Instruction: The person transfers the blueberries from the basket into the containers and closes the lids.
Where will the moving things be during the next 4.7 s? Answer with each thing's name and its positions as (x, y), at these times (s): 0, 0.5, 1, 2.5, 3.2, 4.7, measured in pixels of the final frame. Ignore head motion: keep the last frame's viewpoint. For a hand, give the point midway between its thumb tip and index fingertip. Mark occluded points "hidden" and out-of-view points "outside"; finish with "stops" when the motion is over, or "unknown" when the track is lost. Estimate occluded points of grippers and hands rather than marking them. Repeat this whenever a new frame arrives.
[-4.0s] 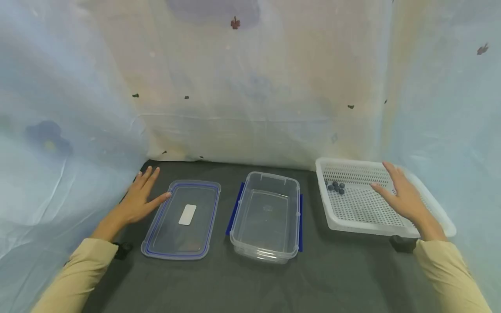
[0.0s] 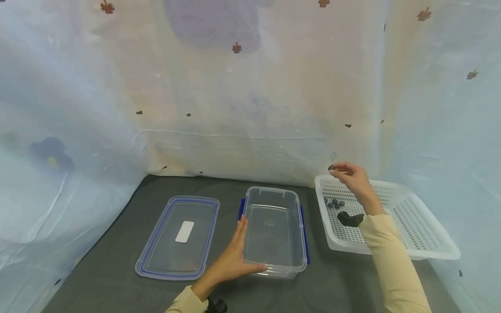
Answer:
dark blueberry: (331, 168) (291, 168) (265, 182) (255, 210) stops
right hand: (330, 169) (290, 170) (263, 182) (256, 211) (264, 182) (339, 201)

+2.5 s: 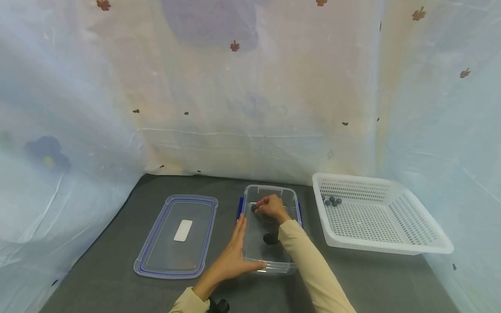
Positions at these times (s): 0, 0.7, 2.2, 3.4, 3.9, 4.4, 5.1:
dark blueberry: (334, 203) (334, 203) (334, 203) (335, 199) (337, 176) (329, 168) (279, 178)
right hand: (254, 209) (262, 181) (336, 198) (334, 198) (334, 177) (327, 170) (276, 179)

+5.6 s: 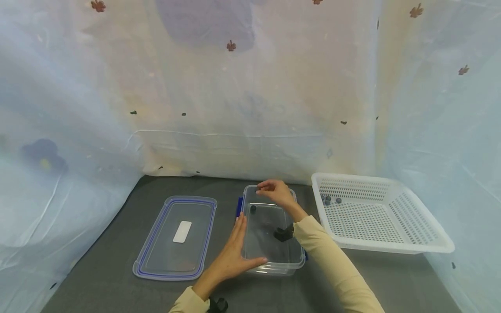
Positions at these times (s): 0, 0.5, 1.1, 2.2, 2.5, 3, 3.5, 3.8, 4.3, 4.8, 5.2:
dark blueberry: (258, 189) (251, 201) (249, 208) stops
right hand: (254, 190) (249, 202) (247, 205) (255, 183) (285, 167) (338, 168) (348, 187) (344, 191) (340, 200) (339, 202) (338, 205)

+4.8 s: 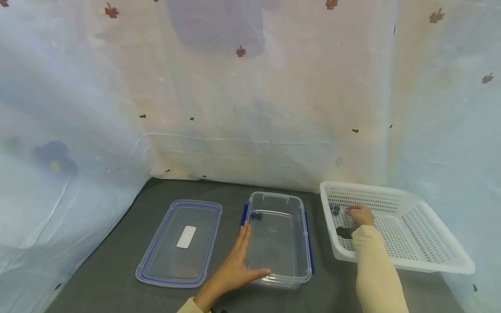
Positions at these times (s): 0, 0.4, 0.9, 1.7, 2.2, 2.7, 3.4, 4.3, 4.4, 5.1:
dark blueberry: (347, 210) (346, 211) (344, 213) (349, 186) (347, 174) (332, 171) (292, 179) (267, 212) (267, 213) (267, 219)
right hand: (348, 211) (347, 214) (345, 214) (349, 187) (346, 173) (331, 171) (289, 180) (265, 212) (265, 212) (266, 219)

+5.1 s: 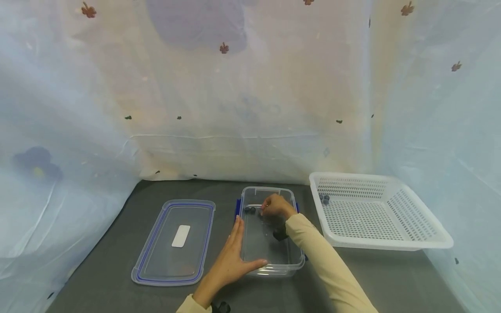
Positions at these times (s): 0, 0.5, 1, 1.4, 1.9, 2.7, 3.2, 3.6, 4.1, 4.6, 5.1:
dark blueberry: (325, 202) (325, 202) (325, 202) (325, 202) (325, 202) (325, 202) (325, 203) (325, 203) (330, 196) (334, 178) (315, 175)
right hand: (259, 213) (259, 207) (274, 178) (314, 160) (335, 174) (327, 200) (324, 205) (324, 206) (328, 197) (332, 179) (312, 176)

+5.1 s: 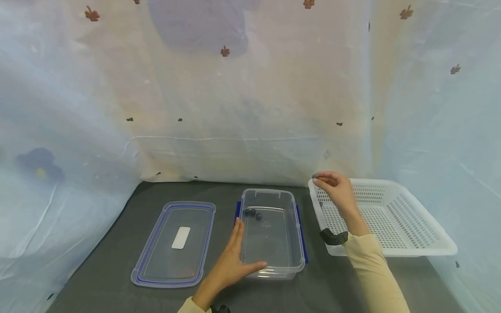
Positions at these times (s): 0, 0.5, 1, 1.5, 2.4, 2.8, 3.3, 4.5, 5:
dark blueberry: (315, 177) (270, 190) (251, 208) (248, 217) (246, 220) stops
right hand: (312, 178) (268, 191) (250, 205) (247, 218) (246, 211) (262, 192) (318, 172) (341, 206) (338, 210)

